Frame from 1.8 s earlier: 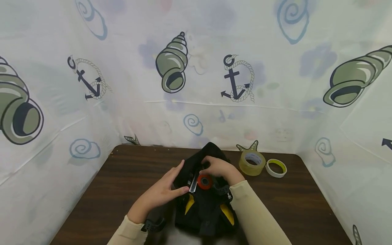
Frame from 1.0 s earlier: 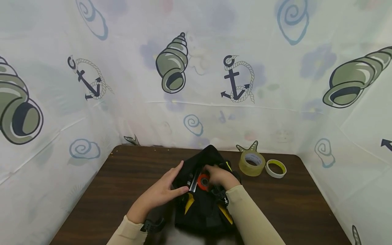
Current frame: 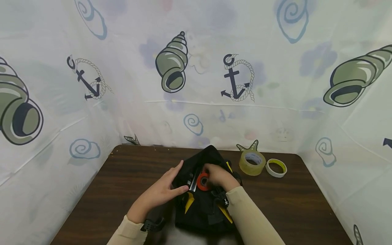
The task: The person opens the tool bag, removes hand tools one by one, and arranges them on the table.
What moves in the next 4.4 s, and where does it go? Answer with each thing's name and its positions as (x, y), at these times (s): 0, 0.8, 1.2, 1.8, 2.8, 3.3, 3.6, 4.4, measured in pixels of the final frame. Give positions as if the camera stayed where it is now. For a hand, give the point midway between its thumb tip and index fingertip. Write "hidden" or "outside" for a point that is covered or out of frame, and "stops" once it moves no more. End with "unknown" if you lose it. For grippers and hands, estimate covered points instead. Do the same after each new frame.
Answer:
orange tape roll: (204, 181) (202, 174) (205, 171) (236, 155) (297, 159) (301, 173) (298, 173) (293, 170)
right hand: (200, 179) (197, 170) (202, 168) (236, 151) (296, 159) (300, 171) (297, 174) (294, 174)

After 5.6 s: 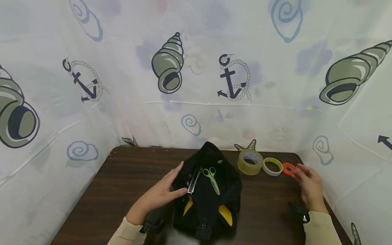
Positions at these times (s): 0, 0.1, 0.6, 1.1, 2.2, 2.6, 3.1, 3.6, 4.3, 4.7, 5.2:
light green scissors: (213, 180) (213, 180) (213, 180) (213, 180) (213, 180) (213, 180) (212, 174) (209, 177) (204, 182) (202, 183) (201, 182)
right hand: (290, 166) (288, 165) (281, 159) (262, 157) (205, 151) (200, 159) (204, 166) (204, 169) (200, 174) stops

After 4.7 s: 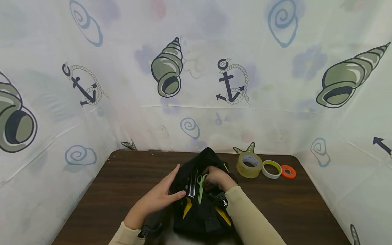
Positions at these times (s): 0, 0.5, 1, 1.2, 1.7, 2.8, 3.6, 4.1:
light green scissors: (201, 187) (200, 186) (203, 180) (202, 179) (210, 173) (254, 186) (253, 194) (252, 194)
right hand: (197, 179) (196, 179) (197, 172) (197, 167) (203, 161) (250, 175) (248, 186) (247, 188)

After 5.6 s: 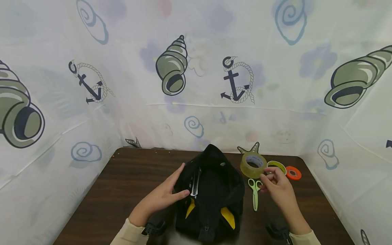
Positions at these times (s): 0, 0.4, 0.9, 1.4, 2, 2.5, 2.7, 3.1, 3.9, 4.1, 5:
silver and black utility knife: (195, 183) (195, 183) (195, 183) (195, 183) (195, 183) (195, 183) (195, 183) (194, 189) (198, 186) (199, 184) (208, 177)
right hand: (256, 171) (245, 167) (233, 164) (209, 163) (194, 167) (193, 171) (194, 172) (194, 174) (196, 172) (194, 179) (201, 166)

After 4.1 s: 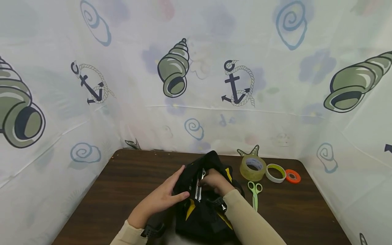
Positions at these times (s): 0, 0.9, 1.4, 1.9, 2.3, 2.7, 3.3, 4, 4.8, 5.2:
silver and black utility knife: (200, 186) (210, 178) (217, 179) (240, 183) (265, 190) (273, 198) (276, 202) stops
right hand: (194, 181) (202, 168) (210, 169) (233, 172) (258, 181) (266, 190) (268, 195) (268, 192) (248, 183) (223, 176)

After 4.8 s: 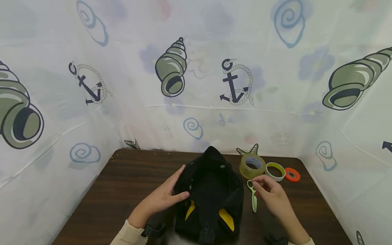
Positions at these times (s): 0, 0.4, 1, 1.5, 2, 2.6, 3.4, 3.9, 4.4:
blue and white glue stick: hidden hidden hidden hidden hidden (196, 185) (198, 188) (203, 180) (216, 175)
right hand: (246, 182) (221, 175) (203, 164) (194, 169) (192, 176) (194, 174) (194, 176) (197, 173) (209, 168)

